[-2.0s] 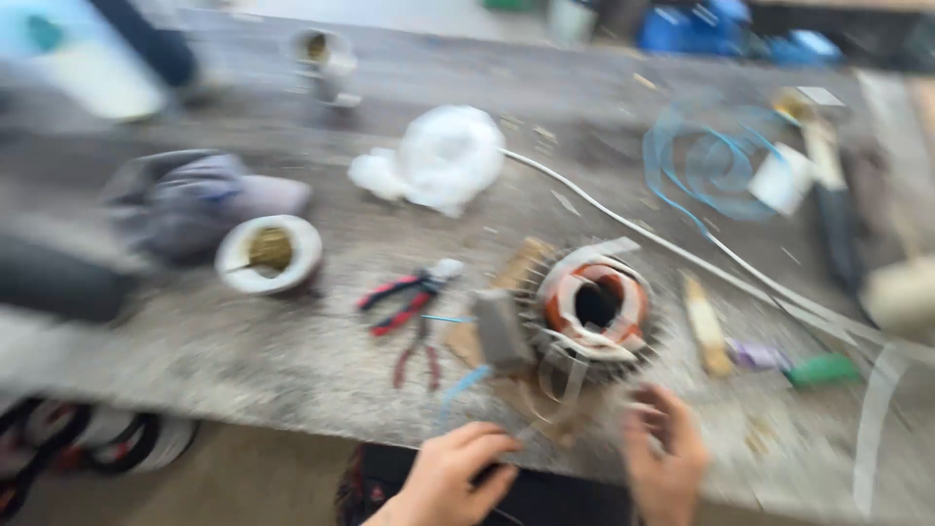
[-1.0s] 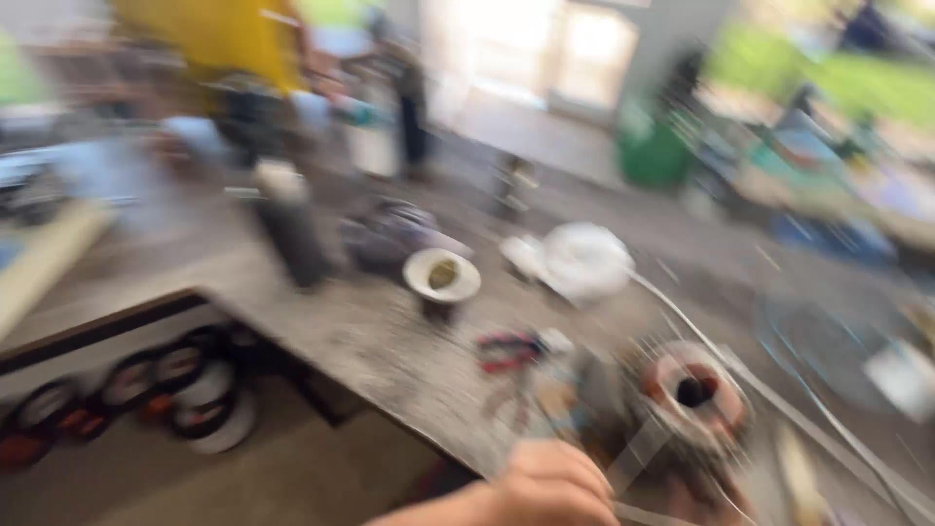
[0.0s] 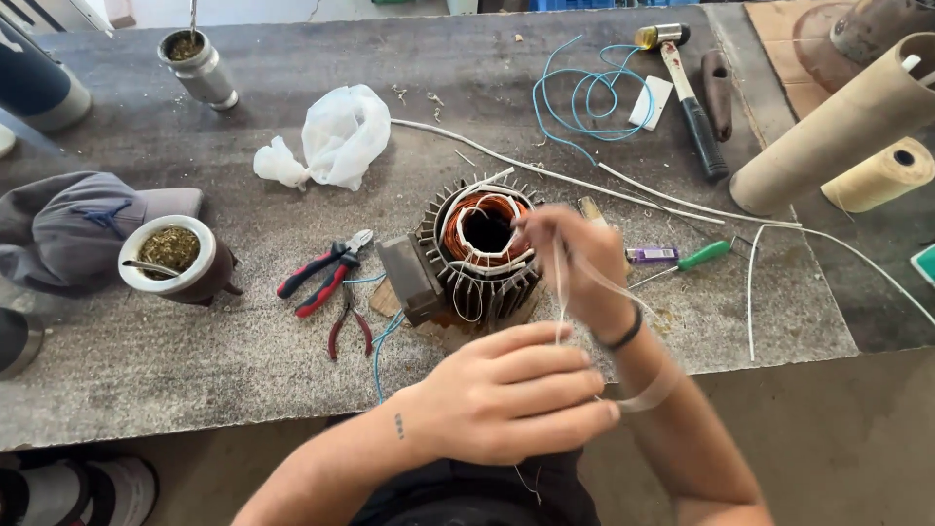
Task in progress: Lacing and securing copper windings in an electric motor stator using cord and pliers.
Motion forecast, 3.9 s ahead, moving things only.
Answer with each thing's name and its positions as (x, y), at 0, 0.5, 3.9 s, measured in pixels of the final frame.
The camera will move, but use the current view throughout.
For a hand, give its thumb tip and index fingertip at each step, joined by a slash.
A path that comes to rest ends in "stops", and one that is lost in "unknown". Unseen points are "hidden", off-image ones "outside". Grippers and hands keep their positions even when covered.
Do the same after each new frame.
brown mate cup with white rim and straw: (178, 260) (178, 260) (212, 317)
thin white lacing cord: (564, 314) (560, 325) (231, 278)
left hand: (585, 422)/(607, 413) (494, 315)/(508, 292) (176, 358)/(114, 325)
right hand: (531, 224)/(516, 230) (612, 356)/(588, 384) (569, 480)/(568, 452)

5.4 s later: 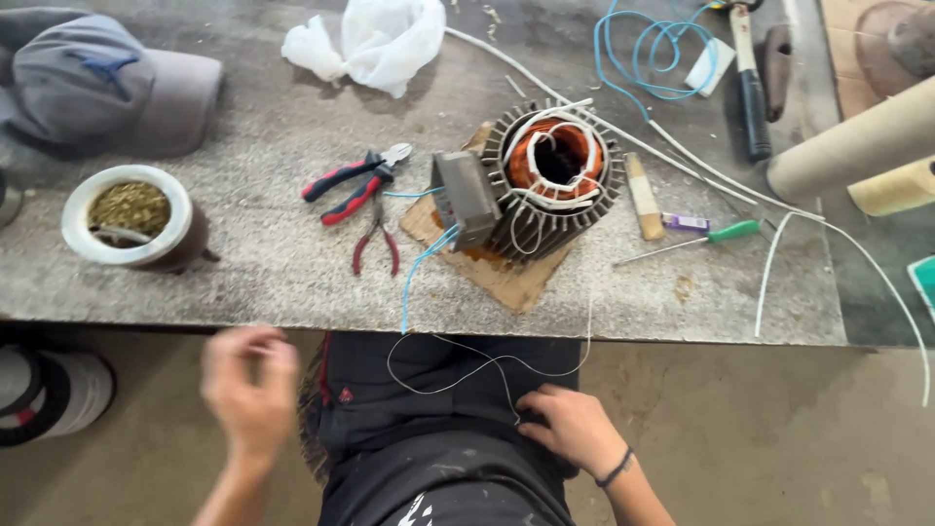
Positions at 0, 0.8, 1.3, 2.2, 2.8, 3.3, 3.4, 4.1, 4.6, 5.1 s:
thin white lacing cord: (489, 361) (684, 227) (670, 151) (663, 181) (588, 205) (574, 170) (573, 170) (572, 185) stops
left hand: (282, 343)/(276, 334) (559, 355)/(578, 344) (577, 342)/(582, 342) (608, 178)/(593, 176) (558, 165)/(566, 164) (555, 173)/(564, 169) (555, 174)/(563, 172) (556, 176)/(561, 175) (555, 176)/(564, 170) (545, 132)/(547, 126)
right hand: (521, 426)/(520, 412) (610, 359)/(600, 358) (640, 332)/(631, 335) (689, 137)/(686, 159) (608, 115)/(628, 139) (583, 110)/(602, 134) (584, 106)/(604, 130) (577, 133)/(603, 150) stops

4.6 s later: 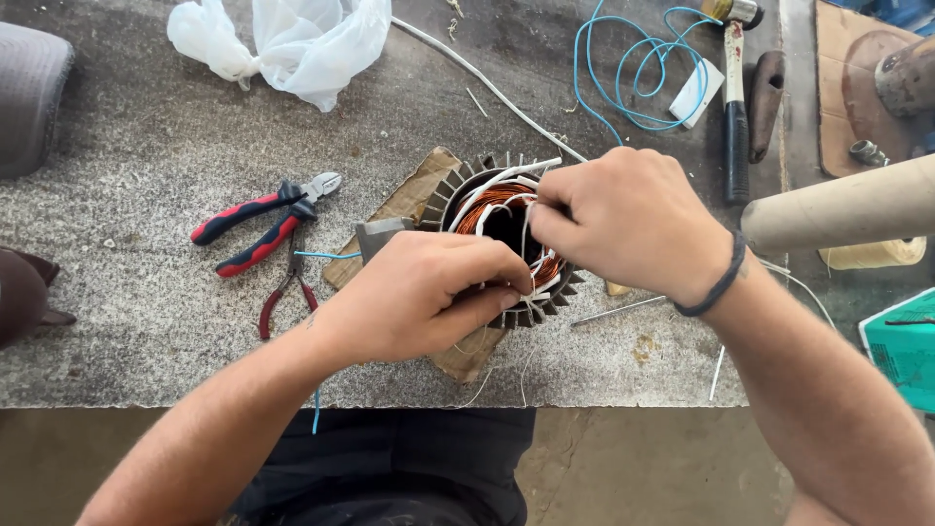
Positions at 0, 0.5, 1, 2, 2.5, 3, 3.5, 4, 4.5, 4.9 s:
thin white lacing cord: (527, 300) (526, 286) (526, 295) (524, 301) (510, 299) (509, 312) (500, 275) (555, 313) (543, 296) (505, 295)
left hand: (508, 294)/(520, 289) (500, 232)/(502, 224) (499, 233)/(501, 228) (537, 212)/(535, 209) (545, 210)/(540, 205) (552, 235)/(551, 231) (445, 232)/(464, 222) (386, 348)/(387, 367) (410, 331)/(394, 352) (404, 292)/(427, 288)
right hand: (541, 211)/(570, 232) (539, 223)/(569, 244) (545, 211)/(574, 232) (559, 277)/(561, 268) (568, 279)/(581, 274) (558, 296)/(572, 276) (567, 282)/(579, 281) (565, 292)/(578, 295) (549, 287)/(567, 275) (557, 281)/(570, 281)

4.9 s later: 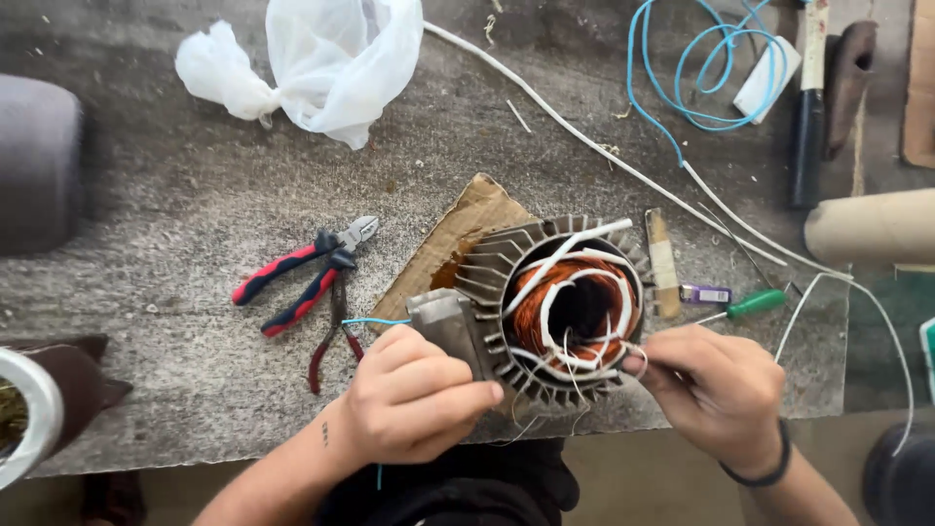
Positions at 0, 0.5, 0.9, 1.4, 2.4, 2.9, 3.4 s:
thin white lacing cord: (577, 392) (578, 421) (574, 405) (521, 407) (616, 471) outside outside
left hand: (476, 408)/(496, 392) (473, 415)/(484, 404) (466, 409)/(478, 402) (455, 412)/(469, 407) (519, 392)/(530, 373) (572, 498)/(565, 476) (511, 453)/(497, 380)
right hand: (627, 362)/(641, 360) (636, 371)/(658, 379) (662, 376)/(662, 351) (596, 308)/(604, 336) (782, 296)/(739, 306) outside outside

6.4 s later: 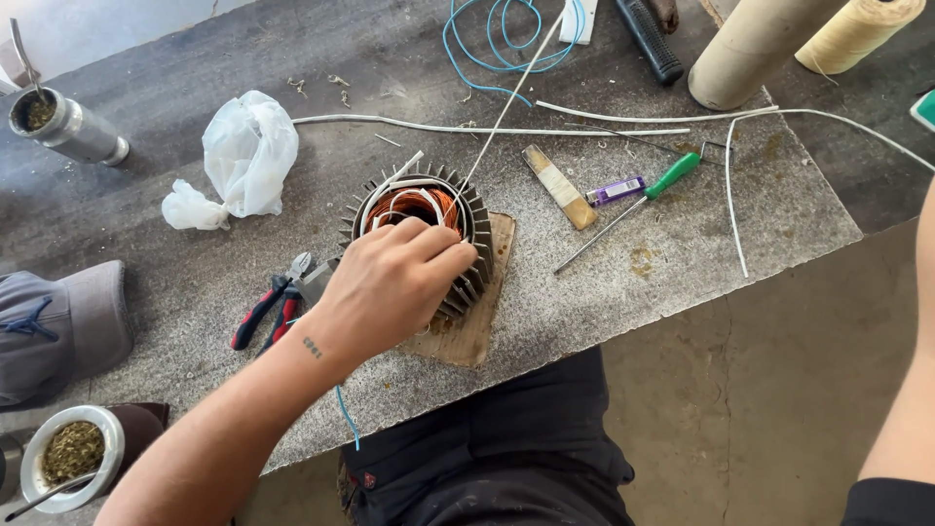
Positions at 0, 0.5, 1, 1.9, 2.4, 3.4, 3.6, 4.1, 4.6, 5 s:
thin white lacing cord: (511, 102) (531, 114) (572, 167) (640, 256) (639, 265) (516, 214) (539, 222) (529, 213) (483, 210) (444, 207)
left hand: (452, 258)/(463, 260) (462, 266)/(472, 257) (421, 304)/(426, 284) (442, 361)/(438, 361) (449, 377)/(437, 381) (448, 385)/(427, 402) (475, 401)/(457, 407) (489, 419)/(481, 422) (494, 433)/(480, 431) (501, 430)/(491, 429)

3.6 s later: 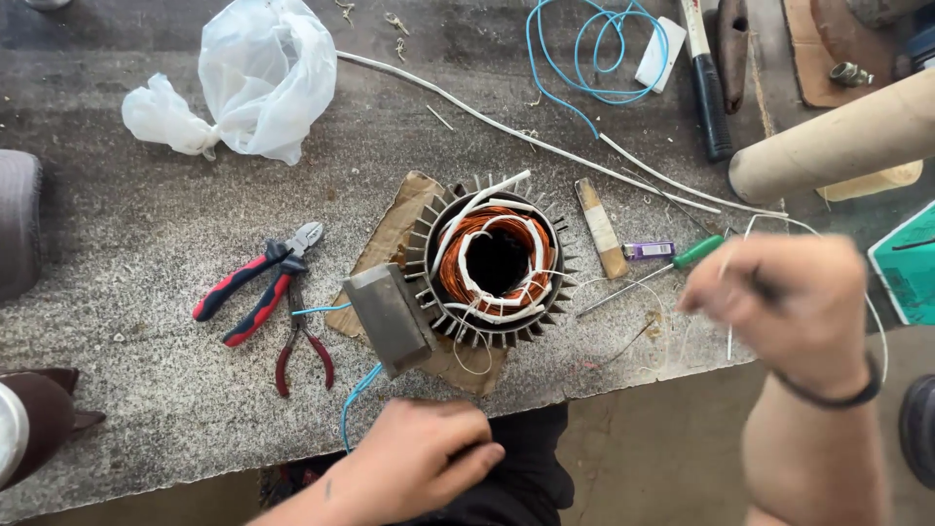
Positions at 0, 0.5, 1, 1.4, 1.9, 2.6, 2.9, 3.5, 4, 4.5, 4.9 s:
thin white lacing cord: (650, 300) (629, 279) (579, 260) (544, 246) (551, 247) (569, 311) (548, 314) (592, 292) (572, 288) (565, 291) (570, 299)
left hand: (500, 452)/(472, 451) (489, 459)/(472, 456) (485, 471)/(463, 461) (485, 464)/(477, 463) (486, 470)/(458, 459) (482, 462)/(460, 459) (479, 464)/(461, 460) (479, 469)/(452, 462) (480, 464)/(450, 455) (480, 463)/(448, 456) (479, 456)/(442, 452)
right hand: (701, 277)/(697, 305) (659, 160)/(662, 173) (601, 183)/(617, 197) (574, 238)/(597, 235) (576, 220)/(599, 217) (551, 231)/(576, 238) (536, 253)/(561, 255) (639, 274)/(647, 285) (590, 289)/(599, 284) (594, 285)/(600, 281) (594, 280)/(606, 271)

